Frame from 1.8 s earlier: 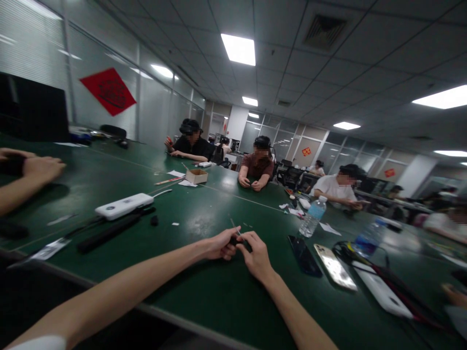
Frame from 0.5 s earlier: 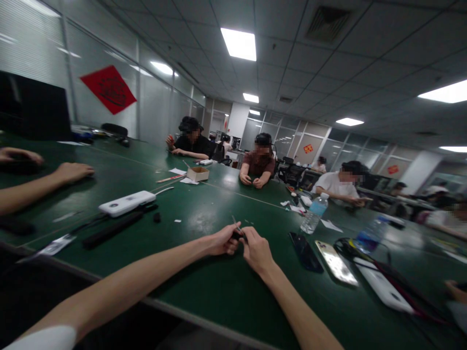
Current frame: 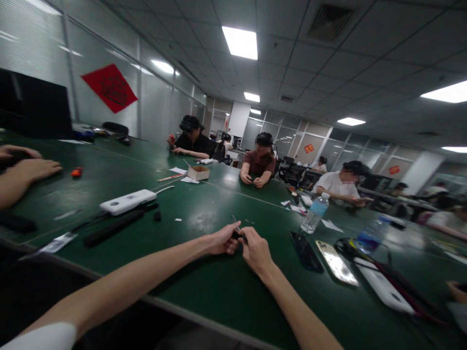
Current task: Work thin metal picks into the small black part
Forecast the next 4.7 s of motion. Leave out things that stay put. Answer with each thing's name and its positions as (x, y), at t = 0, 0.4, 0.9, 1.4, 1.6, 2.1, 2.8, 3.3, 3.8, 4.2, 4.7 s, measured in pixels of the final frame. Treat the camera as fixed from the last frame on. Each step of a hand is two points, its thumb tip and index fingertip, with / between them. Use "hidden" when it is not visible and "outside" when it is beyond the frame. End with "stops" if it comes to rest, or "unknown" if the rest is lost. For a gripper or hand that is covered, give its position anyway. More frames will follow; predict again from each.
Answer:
thin metal pick with dark handle: (244, 236) (244, 237) (253, 230) (254, 231) (256, 234) (257, 236) (255, 237) (254, 237) (252, 233) stops
left hand: (241, 222)/(238, 237) (240, 221)/(238, 236) (238, 219)/(244, 232) (235, 217)/(243, 228) (234, 216)/(242, 227) (234, 216)/(243, 230) (234, 217)/(244, 229) (236, 217)/(246, 230) (238, 219)/(245, 233) (240, 221)/(243, 235) (244, 224)/(247, 238)
right hand: (245, 240)/(240, 234) (244, 239)/(240, 234) (249, 231)/(248, 229) (251, 230)/(248, 229) (254, 228)/(250, 227) (257, 229)/(251, 227) (256, 231)/(250, 228) (253, 231)/(247, 229) (245, 234)/(245, 232) (244, 236)/(243, 235) (243, 237)/(247, 234)

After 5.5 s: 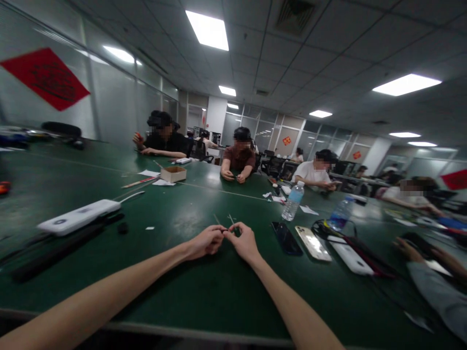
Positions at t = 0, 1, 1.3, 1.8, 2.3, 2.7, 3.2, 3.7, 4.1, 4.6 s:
small black part: (223, 233) (213, 225) (212, 226) (212, 227) (210, 229) (208, 230) (207, 230) (208, 234) (207, 229) (211, 227)
thin metal pick with dark handle: (236, 228) (231, 235) (231, 235) (229, 236) (226, 238) (226, 239) (225, 237) (224, 238) (227, 238) (224, 241)
left hand: (223, 238)/(227, 232) (216, 219)/(221, 224) (216, 221)/(221, 224) (215, 220)/(220, 225) (214, 224)/(218, 230) (214, 227)/(218, 233) (212, 227)/(216, 233) (213, 232)/(217, 237) (213, 224)/(217, 231) (215, 223)/(220, 226)
right hand: (228, 233)/(231, 231) (230, 234)/(229, 236) (230, 235)/(228, 236) (227, 236)/(227, 235) (225, 240)/(227, 240) (227, 241)/(228, 240) (228, 242)/(223, 233) (225, 242)/(220, 234) (226, 241)/(225, 235) (220, 241)/(219, 241)

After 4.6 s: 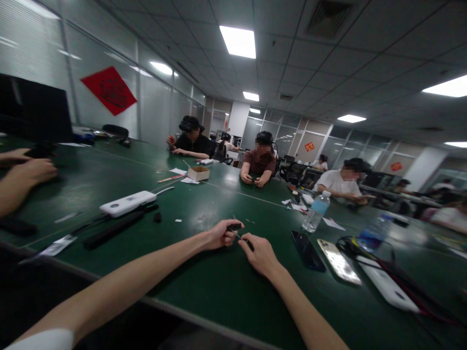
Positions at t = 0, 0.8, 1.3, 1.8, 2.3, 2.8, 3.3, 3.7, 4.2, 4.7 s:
thin metal pick with dark handle: (247, 242) (236, 238) (242, 238) (247, 237) (252, 237) stops
left hand: (239, 223)/(243, 227) (233, 216)/(238, 218) (238, 219)/(240, 220) (239, 221)/(244, 225) (236, 218)/(242, 225) (238, 221)/(243, 226) (238, 225)/(241, 229) (239, 227)/(242, 233) (240, 229)/(242, 236) (239, 226)/(241, 232)

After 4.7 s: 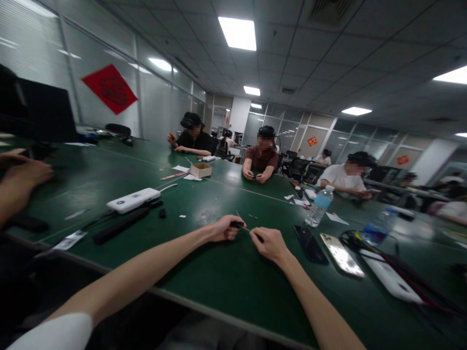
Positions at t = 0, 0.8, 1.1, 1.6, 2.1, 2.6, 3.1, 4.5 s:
small black part: (236, 225) (237, 223) (238, 223) (238, 223) (244, 228) stops
thin metal pick with dark handle: (256, 234) (280, 231) (278, 246) (272, 226) (263, 226) (263, 227) (263, 229) (254, 232)
left hand: (242, 221)/(244, 227) (242, 219)/(245, 223) (241, 219)/(245, 223) (241, 216)/(246, 223) (247, 219)/(250, 224) (248, 220)/(251, 223) (253, 236)/(252, 223) (244, 230)/(245, 231)
right hand: (254, 234)/(253, 237) (274, 240)/(280, 241) (281, 265)/(279, 256) (269, 233)/(265, 232) (253, 226)/(251, 226) (253, 226)/(251, 227) (252, 228)/(251, 228) (252, 233)/(248, 227)

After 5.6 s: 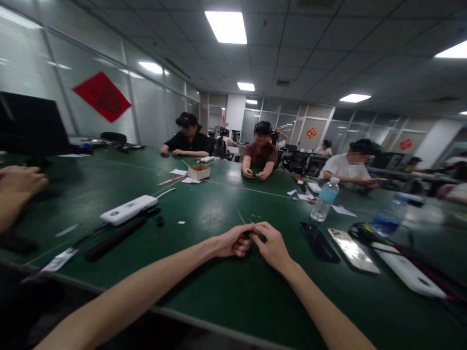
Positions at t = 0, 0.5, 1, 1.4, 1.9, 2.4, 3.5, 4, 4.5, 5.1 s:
small black part: (250, 234) (254, 232) (254, 234) (252, 233) (252, 233) (252, 234) (252, 229) (251, 229) (248, 225) (247, 230)
thin metal pick with dark handle: (259, 234) (264, 228) (265, 231) (264, 231) (264, 231) (265, 232) (271, 229) (268, 230) (263, 232) (271, 228)
left hand: (253, 224)/(248, 237) (257, 237)/(258, 233) (257, 240)/(254, 233) (254, 242)/(255, 234) (250, 243)/(253, 232) (250, 243)/(254, 232) (257, 231)/(255, 230) (256, 231)/(255, 230) (253, 224)/(255, 226) (257, 232)/(255, 229)
right hand: (255, 235)/(250, 231) (260, 236)/(260, 233) (260, 238)/(259, 235) (260, 239)/(258, 235) (260, 239)/(257, 235) (260, 239)/(257, 235) (262, 232)/(260, 230) (260, 233)/(259, 233) (258, 233)/(256, 240) (266, 226)/(262, 225)

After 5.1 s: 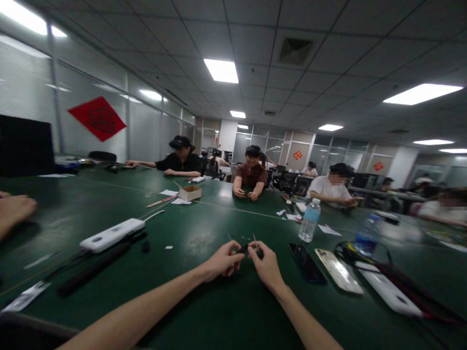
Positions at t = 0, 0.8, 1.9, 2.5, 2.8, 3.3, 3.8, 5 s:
small black part: (236, 253) (239, 260) (230, 251) (228, 249) (229, 249) (229, 255) (227, 258) hidden
thin metal pick with dark handle: (258, 250) (254, 252) (249, 259) (249, 260) (248, 260) (248, 265) (251, 267) (246, 261)
left hand: (245, 255)/(243, 252) (249, 269)/(247, 255) (235, 244)/(239, 251) (232, 244)/(237, 249) (232, 244)/(238, 250) (234, 250)/(237, 258) (235, 255)/(237, 266) unknown
right hand: (253, 248)/(250, 248) (247, 253)/(249, 251) (248, 260)/(244, 264) (246, 262)/(242, 259) (245, 262)/(241, 259) (245, 265)/(239, 267) (248, 268)/(244, 273) (244, 263)/(245, 262)

